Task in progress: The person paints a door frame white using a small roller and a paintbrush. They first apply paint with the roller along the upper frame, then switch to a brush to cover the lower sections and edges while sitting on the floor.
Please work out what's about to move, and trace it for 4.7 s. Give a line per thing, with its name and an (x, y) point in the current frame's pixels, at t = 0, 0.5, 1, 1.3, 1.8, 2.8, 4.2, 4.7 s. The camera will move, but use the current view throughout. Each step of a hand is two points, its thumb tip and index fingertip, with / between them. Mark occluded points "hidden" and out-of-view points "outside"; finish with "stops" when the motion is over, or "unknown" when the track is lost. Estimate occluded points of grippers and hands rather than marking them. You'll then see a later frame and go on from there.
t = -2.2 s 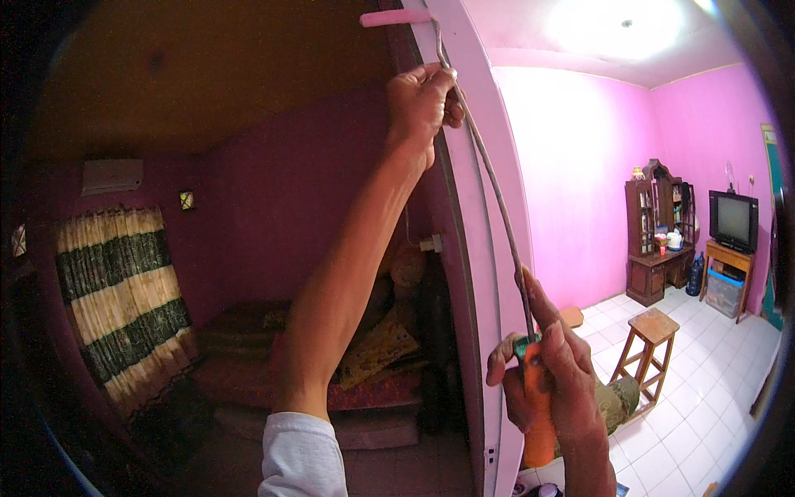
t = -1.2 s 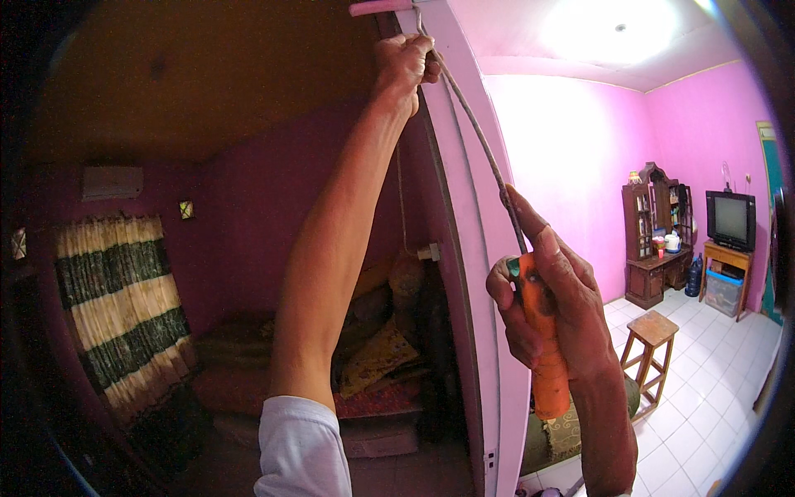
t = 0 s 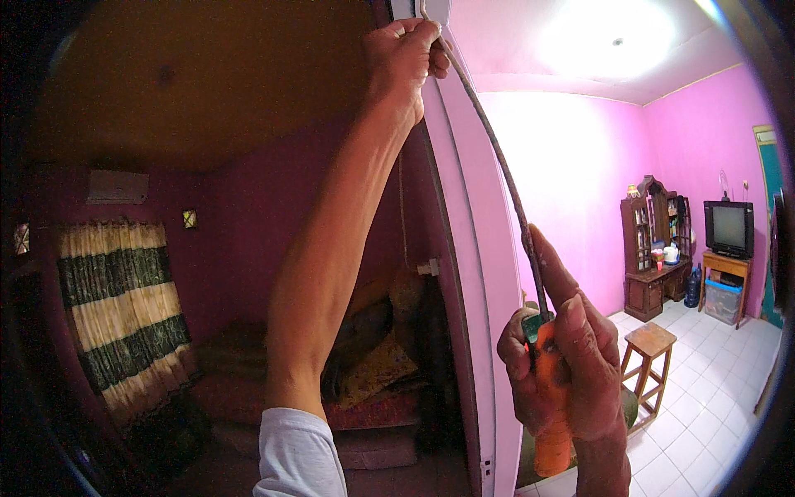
long pink paint roller with orange handle: (509, 180) (538, 182) (570, 188) (535, 179) (582, 207) (690, 195) (644, 170) (683, 131)
left hand: (440, 25)/(438, 30) outside/(441, 4) outside (446, 8)/(443, 14) (501, 40)/(501, 47) outside outside outside
right hand: (580, 288)/(530, 246) (630, 320)/(554, 264) (649, 360)/(586, 284) (641, 319)/(570, 261) (657, 354)/(598, 312) (739, 349)/(689, 295) (730, 351)/(647, 303) (733, 421)/(663, 318)

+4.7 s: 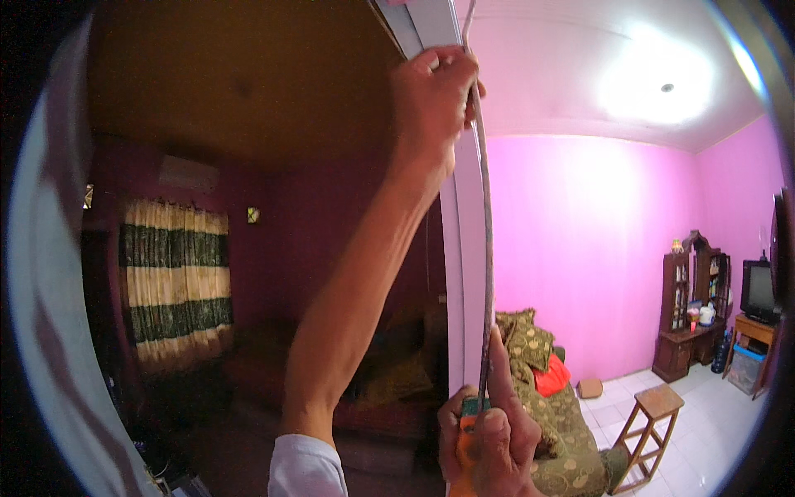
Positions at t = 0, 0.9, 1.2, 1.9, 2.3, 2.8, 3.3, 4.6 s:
long pink paint roller with orange handle: (488, 230) (513, 181) (510, 146) (508, 179) (515, 129) (507, 164) (505, 158) (505, 217)
left hand: (478, 51)/(480, 55) (507, 66)/(505, 57) (497, 40)/(497, 29) (498, 94)/(495, 79) (495, 20)/(493, 7) (497, 73)/(494, 59) (496, 71)/(493, 57) (500, 144)/(497, 133)
right hand: (502, 414)/(496, 335) (518, 345)/(493, 358) (516, 299)/(495, 327) (515, 306)/(500, 335) (524, 281)/(505, 312) (513, 298)/(499, 327) (512, 294)/(498, 323) (512, 306)/(500, 331)

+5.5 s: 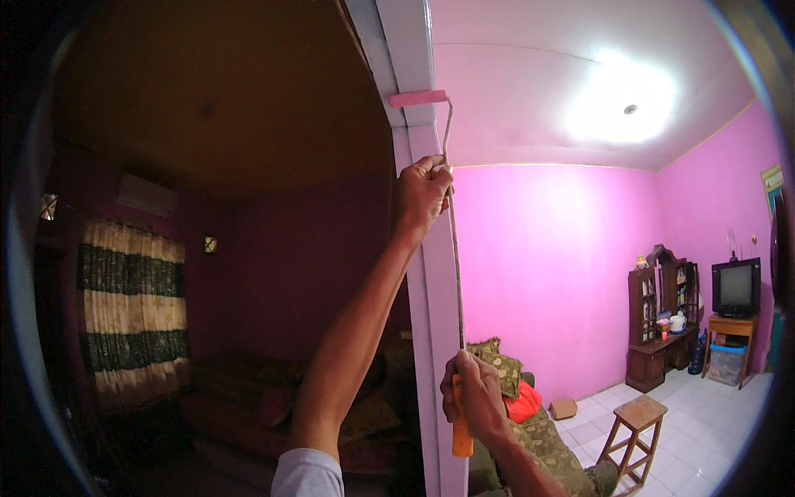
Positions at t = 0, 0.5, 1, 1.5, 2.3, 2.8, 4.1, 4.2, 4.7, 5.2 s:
long pink paint roller with orange handle: (456, 258) (461, 240) (475, 204) (458, 181) (212, 278) hidden (205, 224) (256, 241) (250, 243) hidden
left hand: (450, 172)/(448, 163) (455, 137)/(453, 130) (464, 84)/(462, 74) (459, 30)/(451, 25) (278, 17)/(270, 24) unknown
right hand: (464, 353)/(451, 382) (470, 367)/(455, 399) (481, 361)/(463, 398) (450, 376)/(429, 412) outside outside outside outside outside unknown

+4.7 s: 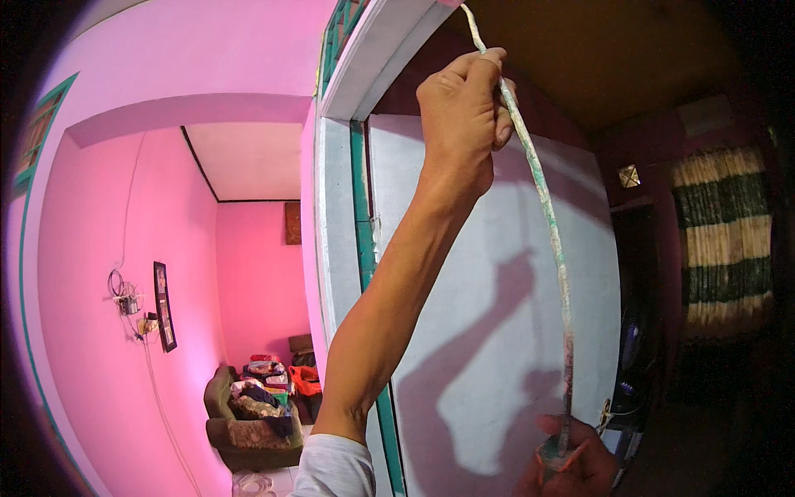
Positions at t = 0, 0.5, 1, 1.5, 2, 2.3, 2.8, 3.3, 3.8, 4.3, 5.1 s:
long pink paint roller with orange handle: (551, 224) (450, 239) (418, 250) (471, 237) (631, 204) (618, 202) (480, 237) (416, 270) (399, 271) (406, 260) (430, 264)
left hand: (503, 52)/(515, 70) (447, 87)/(459, 88) (405, 130)/(417, 128) (440, 97)/(451, 102) (566, 13)/(578, 37) (569, 9)/(580, 31) (456, 90)/(469, 94) (386, 156)/(397, 156) (369, 160)/(376, 166) (374, 155)/(380, 160) (395, 137)/(403, 137)
right hand: (560, 467)/(542, 415) (451, 411)/(435, 388) (434, 395)/(414, 377) (495, 409)/(471, 384) (612, 460)/(575, 411) (591, 460)/(554, 415) (503, 419)/(477, 395) (453, 396)/(426, 382) (428, 357)/(404, 353) (435, 339)/(412, 335) (456, 370)/(434, 360)

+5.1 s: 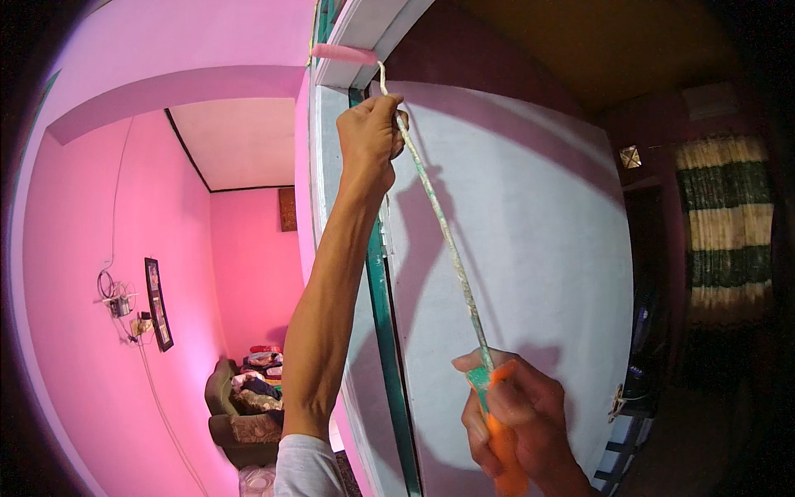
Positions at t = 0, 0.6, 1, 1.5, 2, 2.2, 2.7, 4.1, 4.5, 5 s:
long pink paint roller with orange handle: (451, 246) (461, 245) (462, 239) (566, 211) (519, 235) (441, 257) (411, 249) (443, 453) outside outside
left hand: (399, 98)/(407, 100) (400, 96)/(410, 99) (401, 99)/(410, 101) (481, 39)/(488, 54) (450, 81)/(460, 98) (387, 121)/(397, 124) (368, 136)/(379, 140) (442, 462)/(451, 461) outside outside
right hand: (496, 380)/(462, 366) (517, 413)/(474, 396) (519, 365)/(481, 362) (621, 414)/(567, 395) (590, 417)/(544, 406) (513, 385)/(476, 381) (458, 351)/(430, 353) outside unknown

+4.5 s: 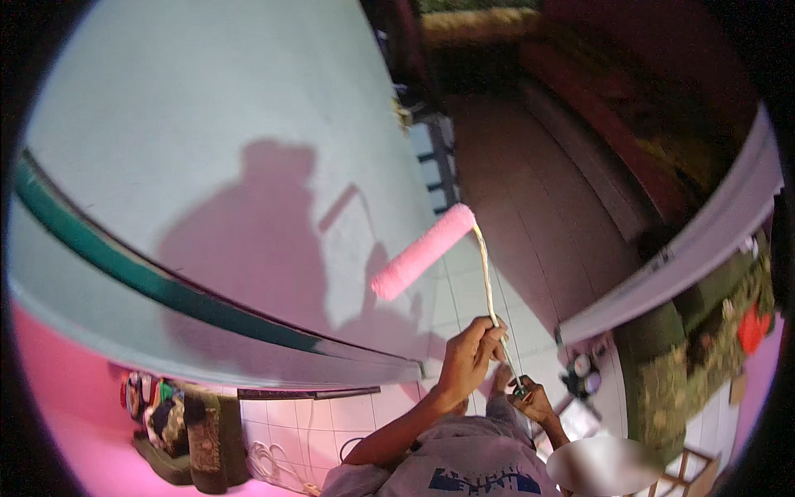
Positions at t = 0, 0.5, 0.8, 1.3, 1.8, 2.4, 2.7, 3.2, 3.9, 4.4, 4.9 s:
long pink paint roller with orange handle: (493, 317) (502, 396) (519, 440) (537, 474) (552, 481) (557, 484) (557, 487) (560, 488) (549, 421) (539, 395) (541, 385)
paint-stained tray with a brush: (574, 422) (574, 422) (574, 422) (574, 422) (574, 422) (572, 435) (574, 434) (566, 433) (504, 372) (498, 350) (497, 352)
left hand: (497, 331)/(500, 330) (502, 389)/(507, 390) (484, 425)/(487, 423) (481, 432)/(480, 430) (534, 436)/(535, 431) (551, 426)/(550, 422) (553, 429)/(550, 425) (538, 430)/(534, 427) (477, 388)/(474, 389) (475, 366)/(471, 367) (476, 367)/(474, 367)
right hand: (511, 402)/(515, 392) (496, 487)/(512, 468) (495, 494)/(511, 480) outside outside outside outside outside (550, 471)/(553, 466) (553, 436)/(555, 431) (558, 414)/(557, 416)

